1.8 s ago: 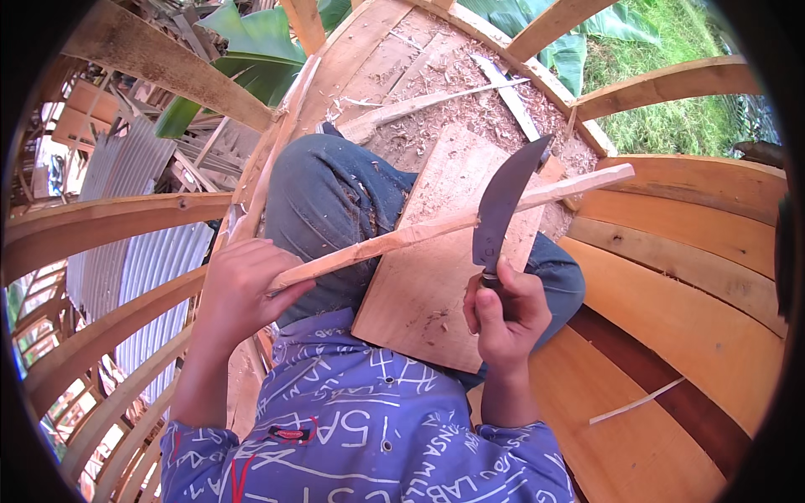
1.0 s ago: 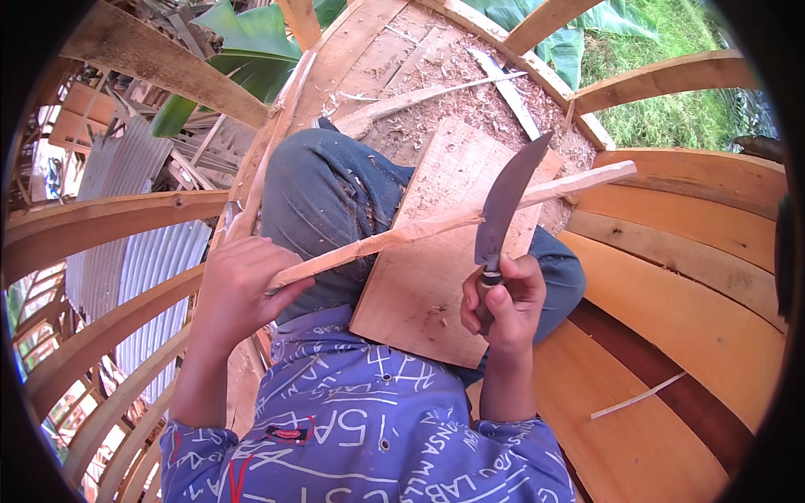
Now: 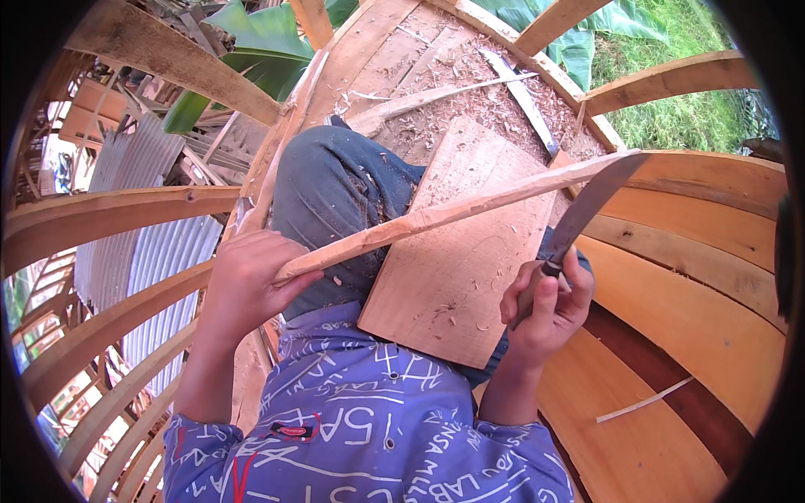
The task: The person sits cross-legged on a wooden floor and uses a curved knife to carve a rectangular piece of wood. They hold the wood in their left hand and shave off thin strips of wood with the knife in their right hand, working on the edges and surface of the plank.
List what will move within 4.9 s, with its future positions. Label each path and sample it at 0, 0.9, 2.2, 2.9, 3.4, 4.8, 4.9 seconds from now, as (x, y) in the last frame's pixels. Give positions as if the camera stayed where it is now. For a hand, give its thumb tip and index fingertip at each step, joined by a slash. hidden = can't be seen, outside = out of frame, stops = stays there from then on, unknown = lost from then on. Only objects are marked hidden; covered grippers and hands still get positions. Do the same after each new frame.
curved knife: (574, 228) (588, 238) (619, 253) (491, 226) (587, 237) (489, 233) (494, 227)
right hand: (539, 277)/(564, 247) (556, 287)/(578, 256) (592, 289)/(616, 261) (502, 290)/(517, 257) (556, 282)/(576, 249) (483, 295)/(499, 265) (479, 296)/(491, 266)

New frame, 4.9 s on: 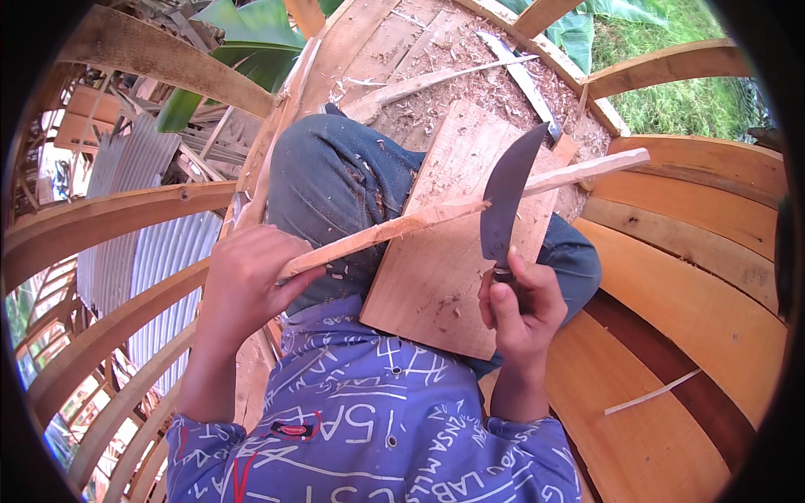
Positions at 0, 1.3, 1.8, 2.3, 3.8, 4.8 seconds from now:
curved knife: (501, 215) (574, 224) (493, 221) (471, 240) (485, 231) (465, 232)
tapered wooden plank: (453, 210) (457, 206) (457, 214) (428, 176) (441, 211) (439, 213)
left hand: (318, 274)/(306, 257) (322, 275)/(306, 258) (321, 276)/(305, 261) (306, 269)/(274, 252) (317, 278)/(276, 272) (313, 282)/(284, 259)
right hand: (486, 287)/(498, 256) (535, 277)/(560, 242) (490, 290)/(506, 259) (475, 298)/(481, 273) (504, 297)/(495, 265) (487, 290)/(501, 258)

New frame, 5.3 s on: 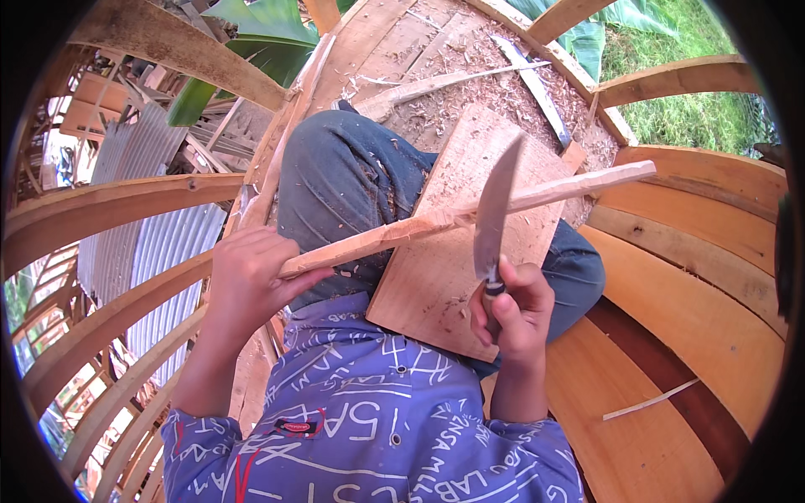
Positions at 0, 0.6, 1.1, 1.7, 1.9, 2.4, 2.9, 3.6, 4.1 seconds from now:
curved knife: (489, 234) (534, 229) (431, 237) (606, 235) (611, 241) (591, 231) (556, 218) (560, 208) (573, 234)
tapered wooden plank: (455, 216) (458, 211) (458, 208) (469, 222) (470, 235) (474, 207) (454, 162) (427, 186) (443, 181)
left hand: (319, 278)/(294, 254) (323, 277)/(293, 259) (322, 275)/(295, 257) (330, 284)/(308, 271) (316, 300)/(319, 274) (325, 339)/(336, 286) (303, 323)/(330, 272) (286, 278)/(312, 248) (281, 278)/(306, 242)
right hand: (490, 306)/(485, 268) (526, 287)/(536, 246) (456, 307)/(455, 272) (585, 274)/(601, 241) (588, 279)/(596, 246) (573, 265)/(559, 241) (549, 255)/(534, 246) (551, 243)/(535, 254) (548, 268)/(541, 271)

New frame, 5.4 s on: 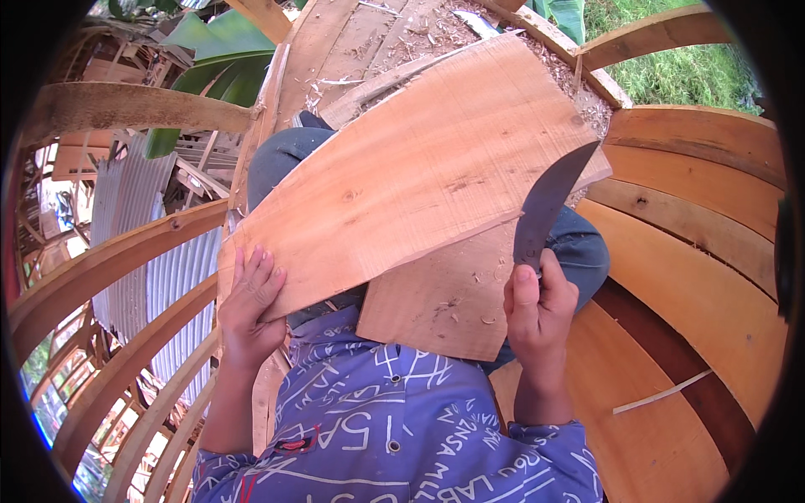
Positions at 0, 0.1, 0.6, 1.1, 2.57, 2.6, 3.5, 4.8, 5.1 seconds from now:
curved knife: (537, 220) (589, 216) (495, 226) (534, 211) (505, 227) (504, 230) (554, 219) (611, 222) (551, 222)
tapered wooden plank: (421, 176) (421, 166) (415, 171) (401, 155) (408, 162) (405, 167) (404, 163) (419, 172) (407, 180)
left hand: (275, 299)/(285, 266) (274, 299)/(285, 266) (274, 294)/(283, 263) (277, 293)/(281, 259) (269, 294)/(277, 259) (267, 295)/(277, 260) (276, 293)/(284, 258) (282, 296)/(289, 260) (287, 295)/(300, 260)
right hand: (523, 263)/(519, 272) (546, 258)/(538, 267) (495, 275)/(499, 277) (515, 261)/(514, 269) (502, 274)/(500, 283) (502, 278)/(501, 286) (503, 272)/(502, 285) (583, 253)/(559, 269) (531, 264)/(522, 258)

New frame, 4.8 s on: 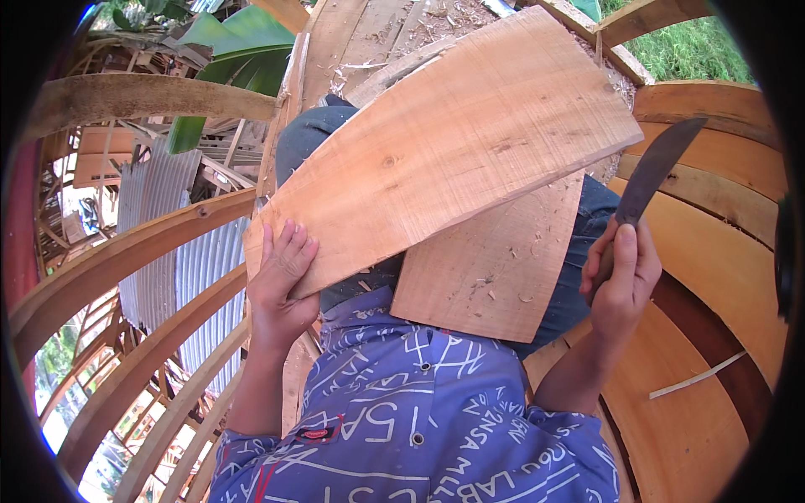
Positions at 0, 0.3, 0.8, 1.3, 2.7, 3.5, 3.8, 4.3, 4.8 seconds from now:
curved knife: (642, 189) (582, 191) (554, 196) (545, 187) (447, 246) (475, 229) (675, 186) (549, 207) (486, 235)
tapered wooden plank: (447, 148) (435, 157) (403, 168) (393, 172) (479, 195) (507, 185) (518, 204) (497, 174) (501, 177)
left hand: (311, 278)/(317, 240) (316, 278)/(329, 240) (328, 256)/(294, 199) (323, 256)/(313, 240) (380, 315)/(352, 315) (386, 336)/(349, 343) (391, 346)/(356, 357) (390, 314)/(371, 318) (400, 313)/(382, 318)
right hand: (616, 221)/(593, 239) (565, 236)/(555, 229) (549, 232)/(552, 212) (533, 224)/(544, 232) (467, 262)/(508, 278) (482, 249)/(536, 263) (664, 185)/(646, 220) (551, 233)/(555, 256) (492, 253)/(541, 270)

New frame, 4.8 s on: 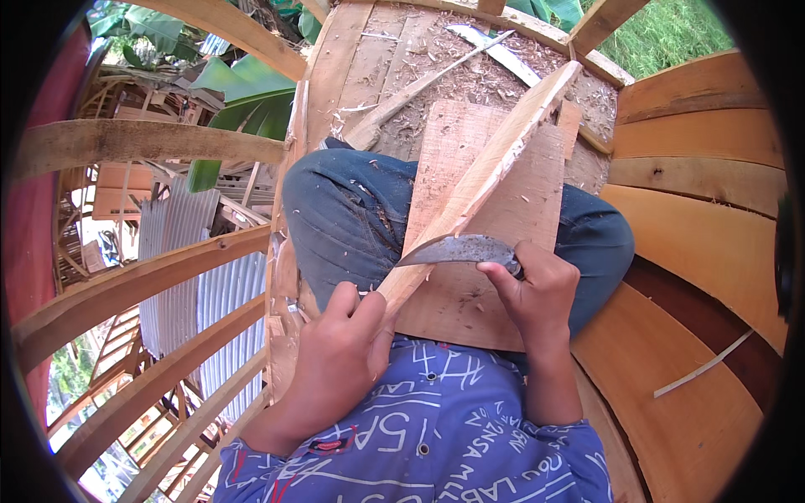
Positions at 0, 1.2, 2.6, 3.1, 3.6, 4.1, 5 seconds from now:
curved knife: (468, 249) (481, 207) (504, 187) (455, 190) (579, 89) (455, 164) (479, 153)
tapered wooden plank: (472, 195) (459, 195) (407, 218) (412, 216) (431, 224) (422, 213) (429, 217)
left hand: (392, 320)/(374, 323) (389, 327)/(368, 331) (329, 349)/(322, 341) (341, 346)/(337, 331) (345, 350)/(341, 334) (346, 345)/(344, 330) (355, 342)/(350, 327)
right hand: (473, 264)/(524, 278) (487, 226)/(527, 243) (497, 211)/(533, 236) (458, 202)/(515, 213) (576, 114)/(581, 160) (455, 180)/(516, 192) (466, 163)/(523, 165)

